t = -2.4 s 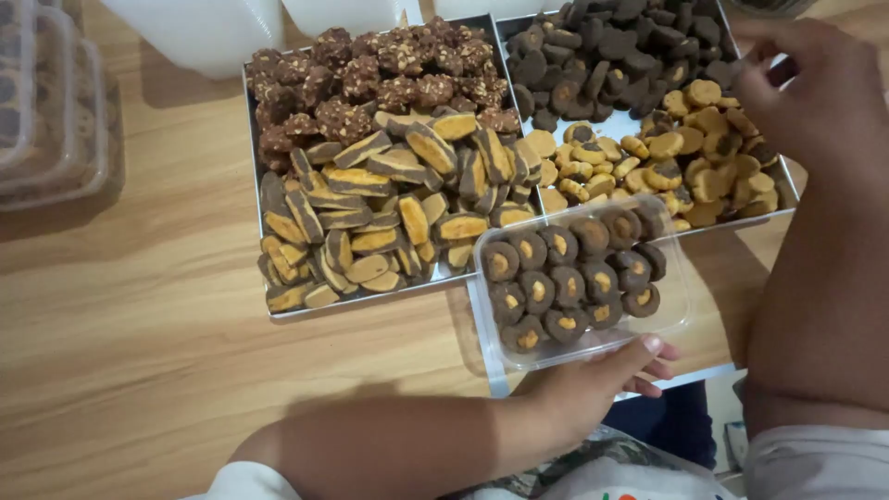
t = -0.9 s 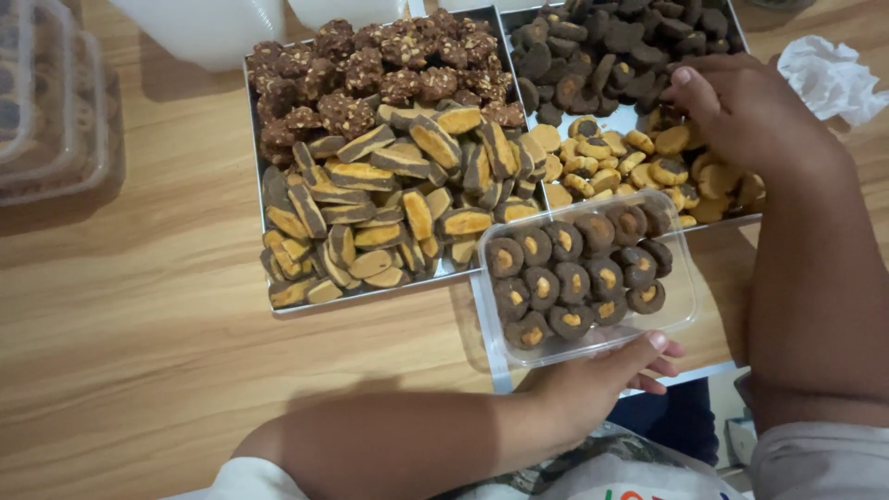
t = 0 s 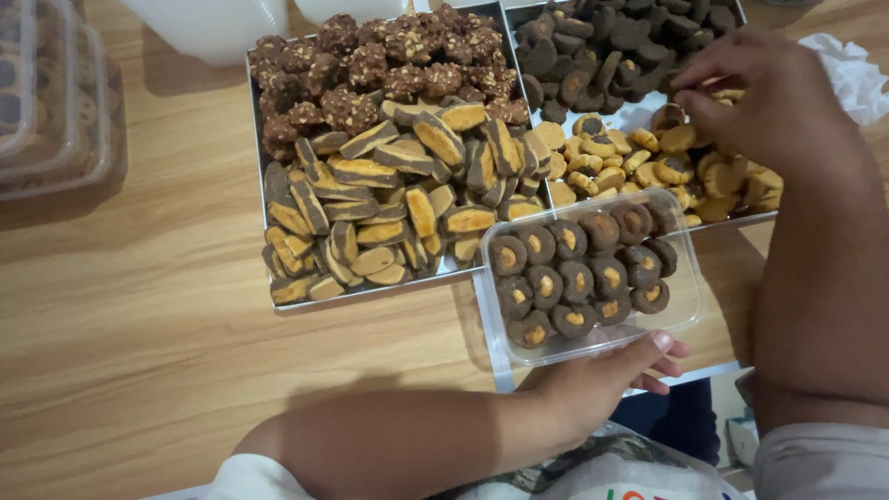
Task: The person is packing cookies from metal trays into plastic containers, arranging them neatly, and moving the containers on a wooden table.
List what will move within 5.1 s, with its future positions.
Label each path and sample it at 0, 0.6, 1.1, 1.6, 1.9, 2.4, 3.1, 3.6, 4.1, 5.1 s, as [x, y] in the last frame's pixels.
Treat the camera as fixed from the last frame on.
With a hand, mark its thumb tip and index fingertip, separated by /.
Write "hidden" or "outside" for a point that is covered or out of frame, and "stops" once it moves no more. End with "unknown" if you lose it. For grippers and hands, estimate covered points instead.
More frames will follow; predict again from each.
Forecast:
round dark cookie with cashew: hidden [657, 200] [636, 279] [610, 303] [608, 311] stops
round dark cookie with cashew: hidden hidden hidden hidden hidden hidden hidden hidden [745, 72] [680, 190]
left hand: [657, 332]/[686, 353] [657, 333]/[681, 351] [660, 333]/[684, 353] [661, 337]/[674, 343] [661, 336]/[675, 337] [655, 332]/[683, 352] stops
right hand: [683, 94]/[681, 82] [663, 217]/[645, 182] [660, 302]/[623, 271] [618, 313]/[599, 308] [627, 324]/[607, 321] [668, 251]/[663, 267] [809, 1]/[754, 28] [789, 12]/[727, 63] [753, 56]/[744, 60] [703, 175]/[673, 174]

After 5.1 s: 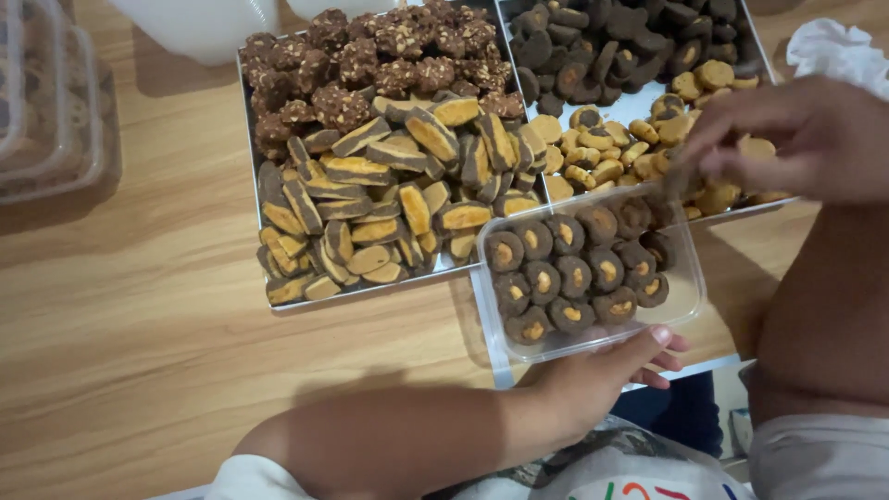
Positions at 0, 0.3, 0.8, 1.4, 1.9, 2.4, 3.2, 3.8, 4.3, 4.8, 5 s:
round dark cookie with cashew: [681, 181] [675, 233] [687, 257] [660, 289] [653, 291] [659, 291] [656, 292] [656, 292] [655, 292] [658, 299] [659, 299]
right hand: [704, 165]/[673, 164] [697, 231]/[673, 225] [723, 269]/[693, 249] [679, 305]/[649, 285] [666, 302]/[650, 296] [692, 197]/[735, 201] [720, 68]/[708, 40] [750, 29]/[744, 6] outside/[787, 8] outside/[876, 16] outside

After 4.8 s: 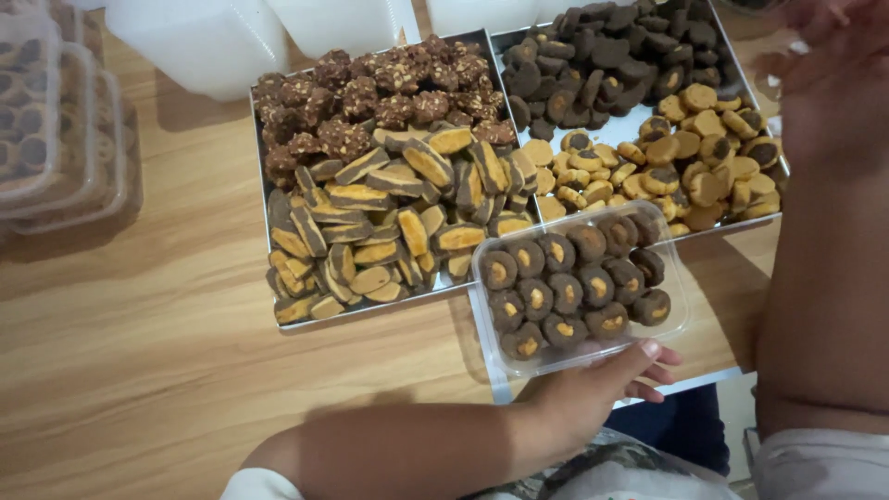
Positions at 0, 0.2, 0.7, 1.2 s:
crumpled white tissue: [794, 85] [794, 85] [794, 85] [851, 61]
right hand: [885, 5]/[842, 37] outside outside/[873, 14] [850, 75]/[842, 50]

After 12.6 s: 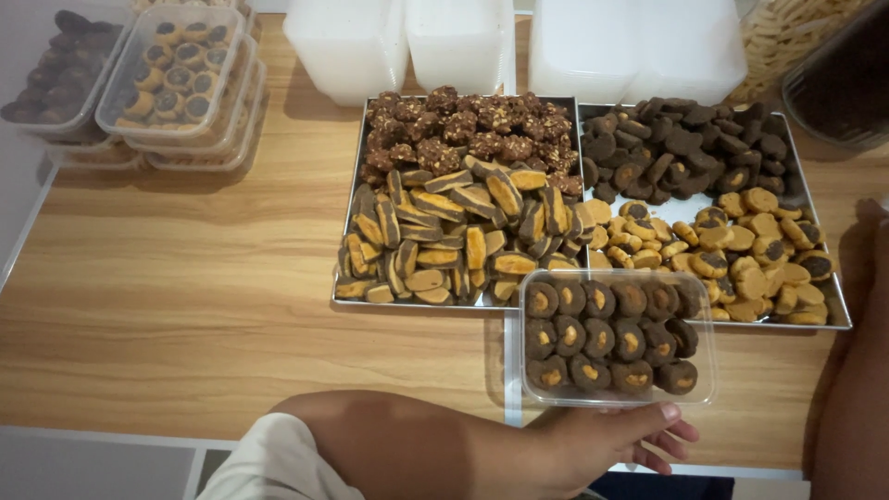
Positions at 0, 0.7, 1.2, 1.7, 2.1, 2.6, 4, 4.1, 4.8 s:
clear plastic container of dark cookies: [618, 337] [615, 339] [623, 339] [628, 342] [627, 340] [631, 342] [627, 355] [626, 351] [621, 349]
translucent plastic lid: [583, 44] [583, 44] [583, 44] [577, 36] [579, 18] [707, 257] [625, 347] [623, 346] [614, 346]
left hand: [672, 407]/[691, 435] [669, 406]/[689, 441] [674, 402]/[692, 439] [681, 412]/[694, 436] [683, 408]/[697, 431] [685, 410]/[702, 434] [681, 427]/[689, 428] [675, 418]/[690, 434] [669, 413]/[690, 436]

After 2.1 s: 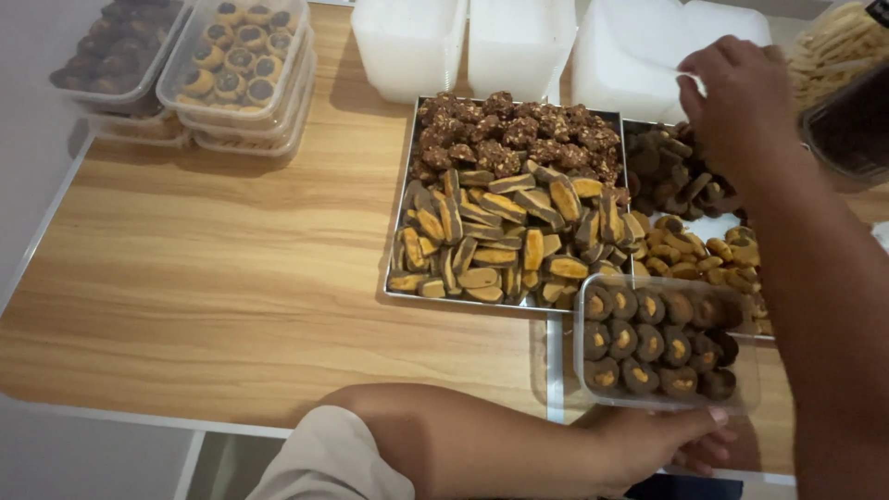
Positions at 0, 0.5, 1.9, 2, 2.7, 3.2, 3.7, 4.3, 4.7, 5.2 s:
clear plastic container of dark cookies: [665, 343] [667, 346] [671, 356] [668, 353] [663, 351] [664, 351] [659, 354] [698, 386] [799, 401] [800, 440]
translucent plastic lid: [642, 33] [734, 270] [676, 347] [674, 347] [666, 346] [669, 345] [665, 348] [707, 381] [809, 395] [814, 435]
left hand: [722, 410]/[732, 433] [724, 412]/[736, 435] [728, 426]/[731, 428] [719, 418]/[729, 434] [712, 413]/[729, 436] [712, 414]/[728, 437] [706, 417]/[721, 447] [749, 470]/[747, 444] [737, 418]/[715, 442] [744, 455]/[718, 460]
right hand: [687, 78]/[686, 67] [807, 365]/[817, 343] [755, 343]/[768, 341] [754, 342]/[764, 339] [739, 348]/[746, 336] [742, 334]/[749, 325] [803, 395]/[738, 379] [788, 433]/[737, 424] outside/[873, 426] outside/[852, 407]

